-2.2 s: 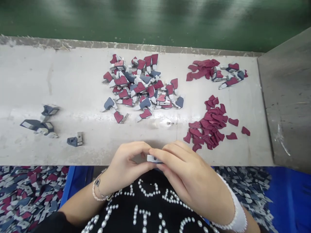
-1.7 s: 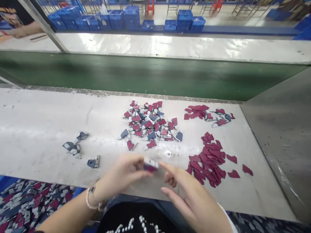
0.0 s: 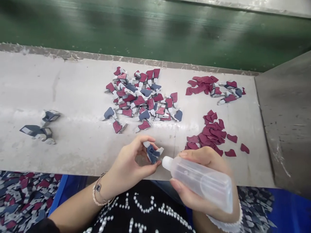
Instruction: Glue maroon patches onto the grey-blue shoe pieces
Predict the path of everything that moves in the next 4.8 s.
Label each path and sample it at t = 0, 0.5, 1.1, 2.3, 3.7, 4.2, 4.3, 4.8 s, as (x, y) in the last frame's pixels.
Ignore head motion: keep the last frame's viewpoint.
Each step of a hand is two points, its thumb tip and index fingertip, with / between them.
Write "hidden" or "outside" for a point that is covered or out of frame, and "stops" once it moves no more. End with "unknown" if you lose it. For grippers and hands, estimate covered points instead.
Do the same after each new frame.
grey-blue shoe piece: (153, 153) (153, 159) (150, 160) (150, 161) (150, 160) (150, 162) (150, 162) (136, 152)
clear plastic glue bottle: (199, 181) (194, 186) (188, 193) hidden (200, 202) (203, 204) (201, 204) (202, 155)
left hand: (160, 163)/(157, 143) (157, 169)/(157, 150) (155, 170)/(155, 151) (155, 174)/(155, 153) (154, 169)/(152, 149) (156, 172)/(152, 151) (155, 171)/(153, 152) (146, 165)/(137, 150)

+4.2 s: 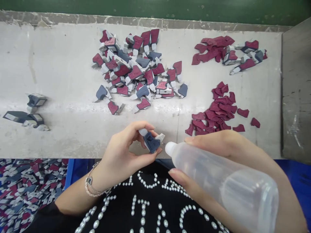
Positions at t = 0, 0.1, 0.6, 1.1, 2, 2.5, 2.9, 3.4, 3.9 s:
grey-blue shoe piece: (152, 141) (151, 141) (135, 132) (143, 136) (156, 139) (159, 138) (158, 141) (158, 149) (157, 152)
clear plastic glue bottle: (225, 183) (222, 182) (222, 124) (162, 117) stops
maroon patch: hidden hidden hidden hidden (187, 142) (163, 144) (159, 144) (159, 154) (158, 157)
left hand: (158, 151)/(154, 130) (158, 150)/(154, 130) (148, 145)/(136, 130) (144, 141)/(141, 133) (158, 145)/(151, 141) (161, 145)/(155, 142) (161, 150)/(155, 146) (161, 159)/(154, 155) (160, 162)/(154, 157)
right hand: (168, 170)/(192, 169) (163, 169)/(184, 168) (213, 147)/(218, 112) (170, 124)/(169, 102) (186, 141)/(179, 136) (168, 142)/(168, 144) (162, 145)/(173, 145) (163, 145)/(162, 151) (164, 152)/(163, 154)

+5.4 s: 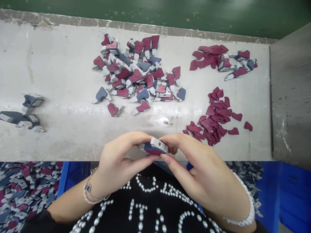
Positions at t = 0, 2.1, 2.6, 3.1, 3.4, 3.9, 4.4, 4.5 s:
grey-blue shoe piece: (155, 147) hidden hidden hidden (120, 103) stops
grey-blue shoe piece: (33, 100) (4, 109) (10, 89) (110, 131) (136, 141) (145, 134) (151, 134) (153, 134)
clear plastic glue bottle: (161, 121) hidden hidden (236, 174) (216, 170) (209, 169) (211, 166) (214, 167)
maroon patch: (154, 152) hidden hidden hidden (120, 102) stops
left hand: (156, 156)/(154, 140) (19, 110)/(15, 98) (31, 92)/(43, 88) (110, 121)/(112, 99) (147, 148)/(141, 113) (155, 146)/(146, 121) (162, 144)/(154, 119) (163, 144)/(156, 119)

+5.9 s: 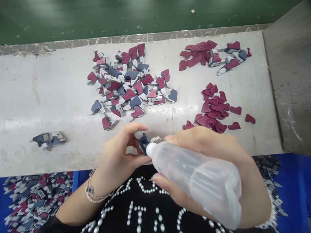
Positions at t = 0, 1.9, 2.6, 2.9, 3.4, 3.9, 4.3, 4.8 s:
grey-blue shoe piece: (145, 142) (133, 151) (132, 142) (139, 149) (143, 153) (145, 153) (139, 144) (136, 143)
clear plastic glue bottle: (197, 179) (240, 164) (166, 131) stops
maroon patch: hidden hidden (181, 136) (184, 135) (174, 152) (148, 161) (161, 145) (161, 150)
left hand: (152, 149)/(145, 129) (154, 168)/(131, 144) (136, 148)/(132, 140) (141, 153)/(139, 146) (146, 159)/(142, 153) (149, 159)/(142, 154) (142, 150)/(134, 148) (139, 149)/(132, 145)
right hand: (151, 175)/(171, 165) (187, 167)/(192, 127) (163, 157)/(159, 124) (186, 137)/(182, 132) (175, 150)/(173, 153) (160, 171)/(159, 172) (163, 151)/(162, 145) (162, 150)/(163, 152)

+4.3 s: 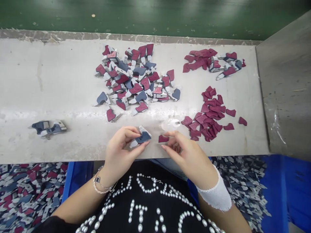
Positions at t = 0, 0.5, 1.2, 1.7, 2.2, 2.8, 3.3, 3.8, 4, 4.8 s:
grey-blue shoe piece: (142, 137) (139, 135) (147, 146) (147, 137) (148, 143) (144, 162) (154, 146) (154, 141) (154, 141) (153, 147)
maroon patch: (164, 138) (162, 144) (173, 165) (163, 153) (164, 150) (161, 172) (156, 152) (155, 144) (155, 144) (155, 150)
left hand: (145, 142)/(138, 139) (142, 142)/(135, 137) (151, 154)/(145, 145) (149, 148)/(141, 145) (149, 153)/(142, 128) (140, 176)/(149, 133) (151, 155)/(151, 141) (149, 150)/(152, 141) (148, 149)/(151, 141) (152, 157)/(153, 152)
right hand: (165, 145)/(164, 139) (163, 145)/(164, 146) (169, 168)/(170, 172) (161, 158)/(166, 158) (170, 152)/(167, 154) (167, 171)/(164, 174) (163, 150)/(164, 156) (162, 142)/(164, 147) (161, 142)/(163, 147) (160, 147)/(161, 152)

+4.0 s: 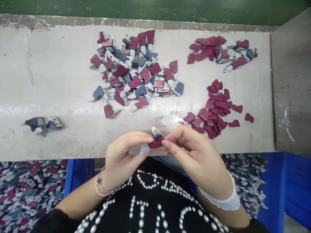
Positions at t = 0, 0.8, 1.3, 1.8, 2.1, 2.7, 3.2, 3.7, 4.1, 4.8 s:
grey-blue shoe piece: (155, 140) (154, 146) (151, 156) (148, 158) (149, 163) (148, 166) (150, 168) stops
maroon patch: (156, 144) (156, 148) (150, 164) (149, 165) (148, 169) (148, 172) (149, 175) stops
left hand: (148, 148)/(152, 140) (153, 156)/(154, 152) (149, 166)/(150, 163) (148, 167)/(147, 164) (147, 172)/(146, 165) (147, 178)/(147, 166) (147, 178)/(149, 170) (145, 175)/(147, 168) (147, 176)/(148, 171) (147, 178)/(148, 168)
right hand: (162, 140)/(165, 146) (161, 147)/(163, 152) (151, 154)/(156, 161) (153, 158)/(149, 159) (157, 164)/(155, 167) (156, 167)/(153, 169) (156, 169)/(156, 172) (156, 168)/(150, 169) (157, 168)/(157, 174) (158, 167)/(155, 172)

